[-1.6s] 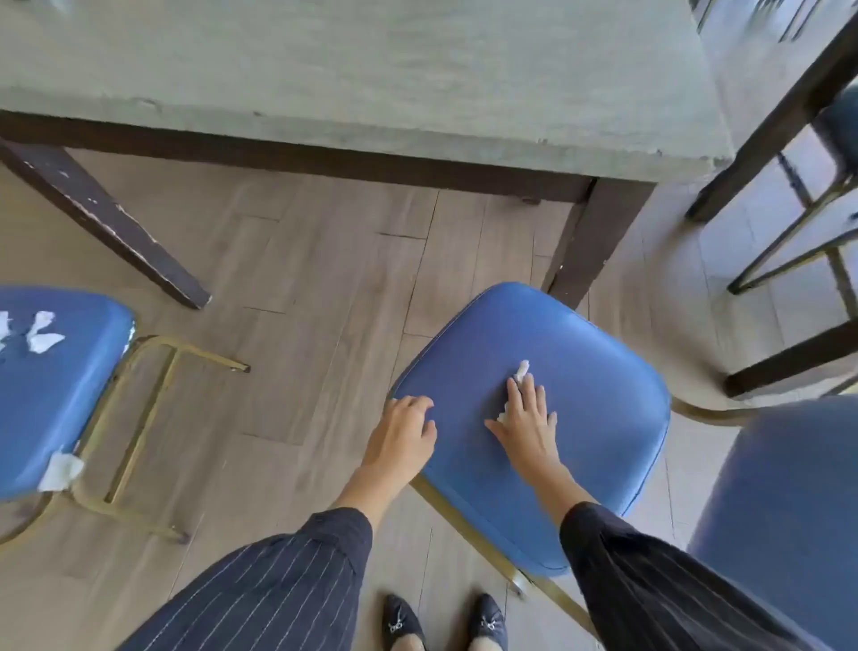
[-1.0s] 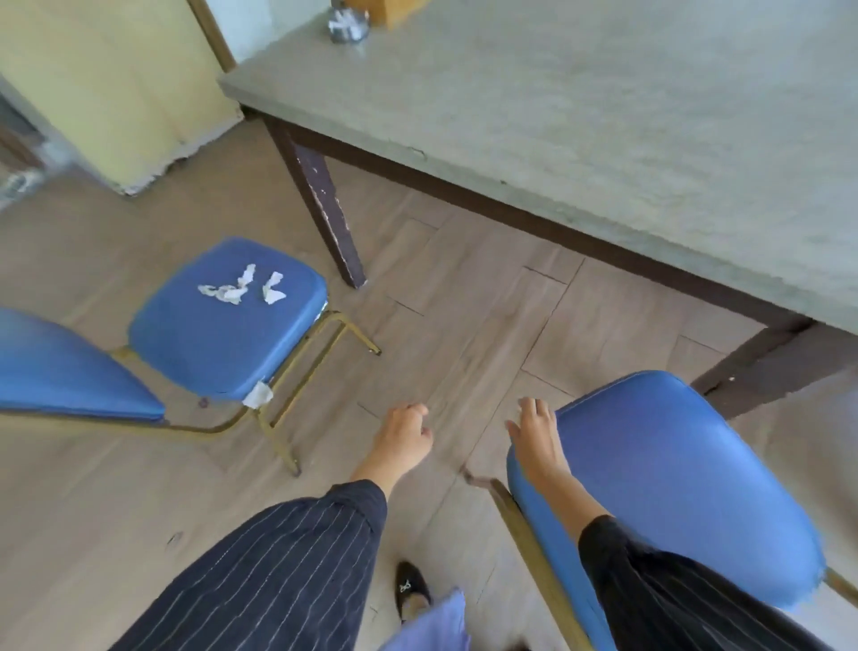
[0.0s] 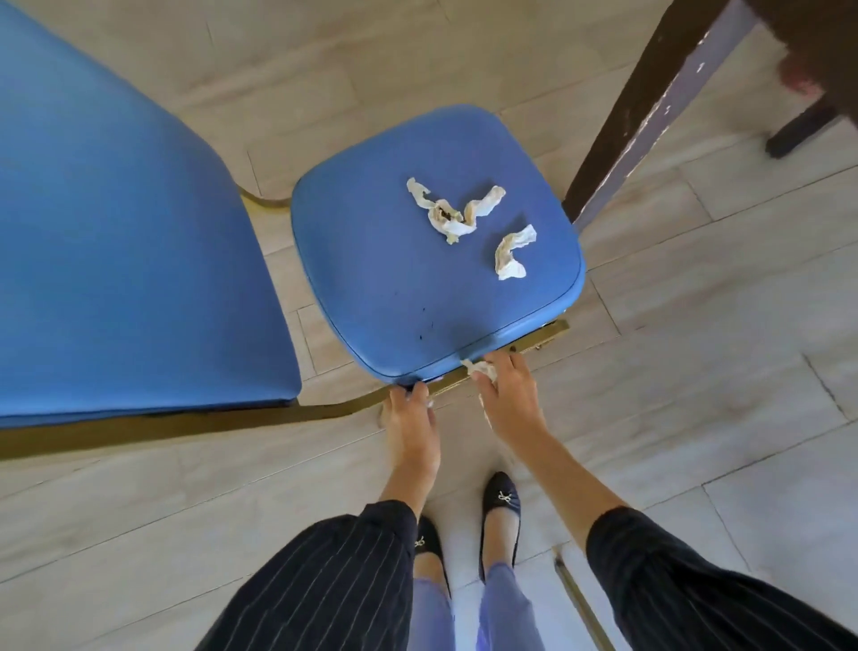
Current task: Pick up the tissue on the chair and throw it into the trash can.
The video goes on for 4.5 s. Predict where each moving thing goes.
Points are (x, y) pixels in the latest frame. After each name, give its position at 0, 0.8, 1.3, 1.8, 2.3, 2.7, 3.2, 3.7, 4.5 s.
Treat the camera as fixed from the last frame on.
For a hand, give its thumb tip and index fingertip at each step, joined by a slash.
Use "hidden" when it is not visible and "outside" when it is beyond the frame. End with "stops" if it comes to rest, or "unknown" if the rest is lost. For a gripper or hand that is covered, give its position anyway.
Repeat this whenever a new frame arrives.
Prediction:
small crumpled white tissue: (480, 370) (491, 271) (498, 243) outside outside outside outside outside outside
long twisted white tissue: (453, 215) (454, 218) (442, 264) outside hidden outside outside outside outside
short twisted white tissue: (511, 252) (502, 232) (498, 235) hidden hidden hidden hidden hidden hidden
left hand: (427, 412)/(427, 397) (447, 239)/(481, 210) (445, 276)/(442, 252) outside unknown
right hand: (479, 370)/(482, 359) (483, 286)/(499, 254) (502, 268)/(503, 236) outside unknown

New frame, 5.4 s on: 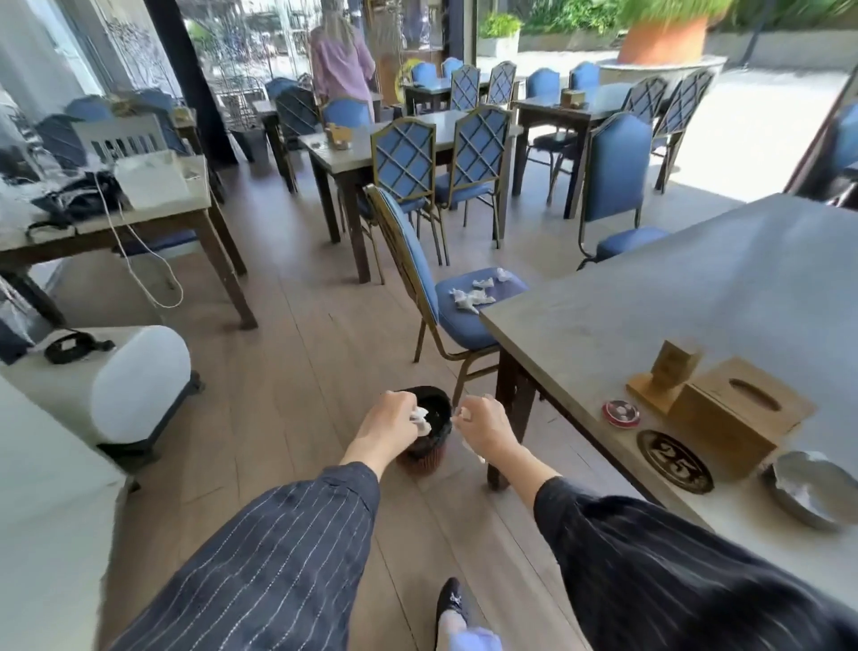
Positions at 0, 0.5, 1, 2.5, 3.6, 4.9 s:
small crumpled white tissue: (459, 416) (422, 330) (420, 355) hidden hidden hidden
long twisted white tissue: (420, 420) (396, 327) (405, 359) hidden hidden hidden
large crumpled white tissue: (469, 299) (469, 299) (469, 299) (469, 294) (470, 314) (468, 329)
small white tissue wad: (503, 275) (503, 275) (503, 275) (503, 275) (503, 274) (482, 297)
left hand: (408, 422)/(408, 426) (390, 327)/(390, 332) (403, 360)/(409, 353) (461, 282)/(462, 279) (469, 288)/(474, 286) (467, 301)/(470, 303)
right hand: (455, 416)/(459, 422) (420, 326)/(425, 333) (421, 351)/(421, 356) (489, 272)/(494, 275) (484, 277)/(494, 270) (490, 294)/(486, 294)

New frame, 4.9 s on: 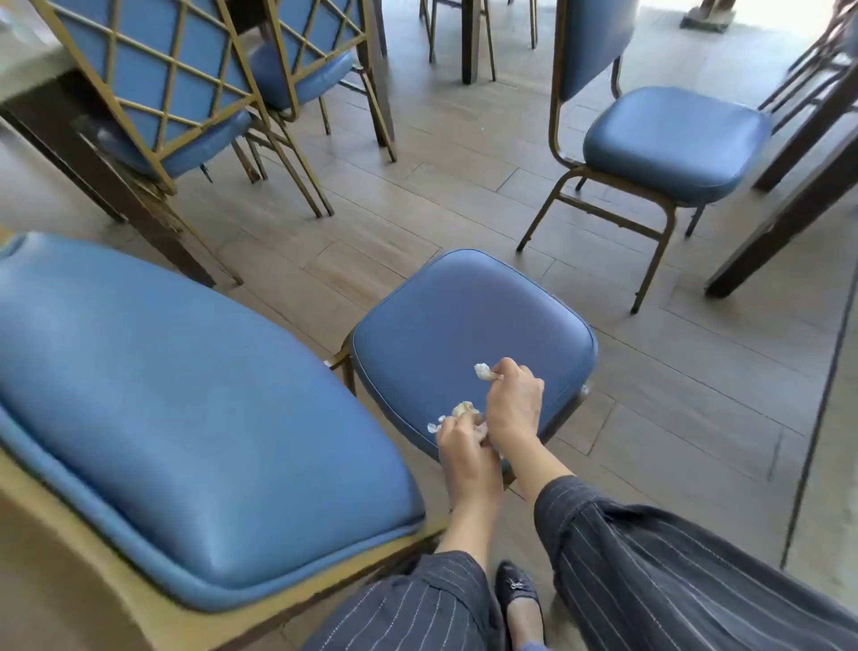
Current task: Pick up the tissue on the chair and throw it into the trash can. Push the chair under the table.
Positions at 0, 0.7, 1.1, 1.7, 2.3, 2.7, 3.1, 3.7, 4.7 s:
large crumpled white tissue: (460, 420) outside (423, 621) stops
small white tissue wad: (485, 372) outside hidden hidden hidden hidden hidden hidden hidden
small white tissue scrap: (485, 372) outside hidden hidden hidden hidden hidden hidden hidden
blue padded chair with gold frame: (362, 409) (362, 409) (362, 409) (362, 409) (359, 356) (358, 369) (359, 362) (340, 326) (377, 280)
left hand: (476, 428)/(483, 428) outside outside outside outside/(30, 247) outside/(48, 248) outside/(56, 250) outside/(79, 157) (137, 53)/(219, 75)
right hand: (514, 381)/(498, 373) outside outside (331, 564)/(345, 508) outside/(31, 436) outside/(96, 362) outside/(112, 386) outside/(102, 278) (56, 102)/(206, 191)

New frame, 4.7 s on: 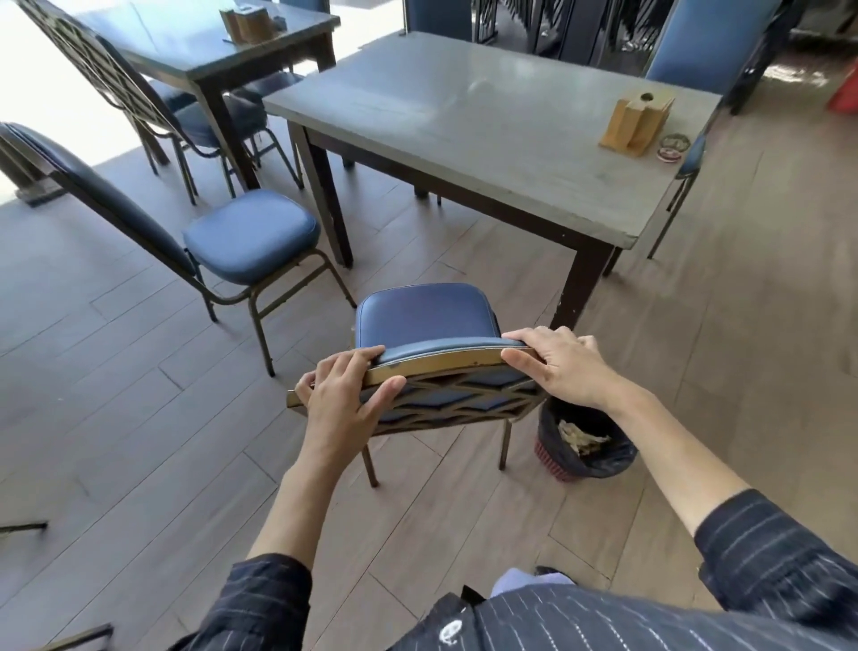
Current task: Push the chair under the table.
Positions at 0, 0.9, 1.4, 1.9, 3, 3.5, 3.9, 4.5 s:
blue padded chair with gold frame: (432, 369) (394, 338) (369, 338) (343, 316) (392, 252) (431, 227) (459, 209) (463, 177)
left hand: (396, 371)/(385, 347) (303, 323)/(305, 307) (249, 313)/(269, 301) (208, 271)/(240, 265) (317, 183)/(341, 201) (378, 162)/(392, 174) (423, 138)/(423, 155) (437, 114)/(436, 132)
right hand: (508, 343)/(500, 332) (397, 294)/(407, 313) (361, 304)/(368, 320) (285, 284)/(309, 314) (410, 211)/(413, 232) (458, 172)/(460, 206) (495, 146)/(494, 171) (497, 125)/(500, 149)

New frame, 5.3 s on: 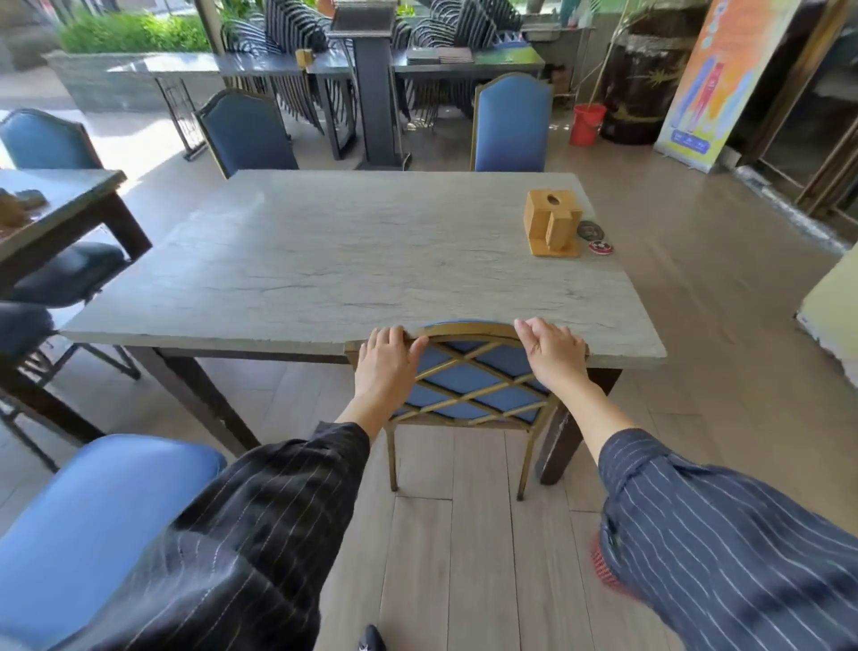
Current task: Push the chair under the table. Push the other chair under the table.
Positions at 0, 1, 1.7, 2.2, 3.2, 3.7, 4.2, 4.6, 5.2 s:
blue padded chair with gold frame: (87, 523) outside outside outside outside outside outside outside (77, 441)
left hand: (419, 333)/(402, 338) outside outside outside outside outside outside outside (5, 401)/(64, 398)
right hand: (521, 321)/(527, 334) outside outside outside outside outside outside/(35, 583) (75, 519)/(111, 520) (168, 396)/(190, 411)

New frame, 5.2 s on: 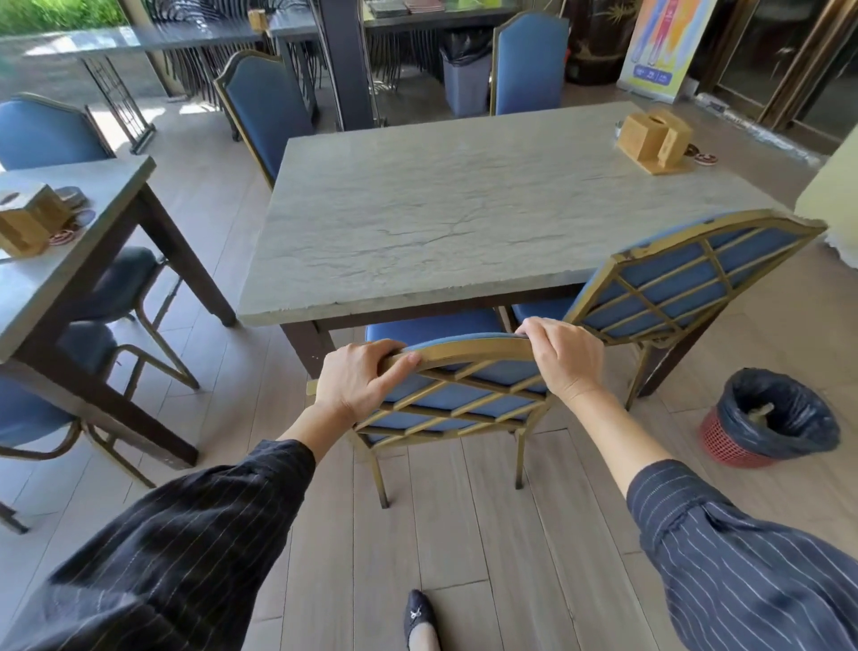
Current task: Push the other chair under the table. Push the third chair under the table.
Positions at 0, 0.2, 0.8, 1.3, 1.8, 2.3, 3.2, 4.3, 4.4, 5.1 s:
blue padded chair with gold frame: (449, 387) (446, 367) (435, 344) (451, 322) (454, 313) (441, 315) (450, 308) (431, 316) (431, 316) hidden
left hand: (412, 350)/(406, 353) (410, 335)/(402, 316) (395, 300)/(388, 292) (413, 271)/(399, 277) (411, 255)/(398, 267) (398, 259)/(389, 267) (410, 259)/(399, 266) (184, 274)/(189, 283) (147, 280)/(157, 288) (158, 154)/(165, 162)
right hand: (537, 322)/(525, 341) (516, 296)/(507, 314) (467, 281)/(482, 289) (478, 249)/(491, 263) (505, 237)/(496, 256) (492, 243)/(489, 267) (501, 233)/(493, 250) (253, 265)/(258, 276) (218, 268)/(225, 279) (204, 157)/(215, 167)

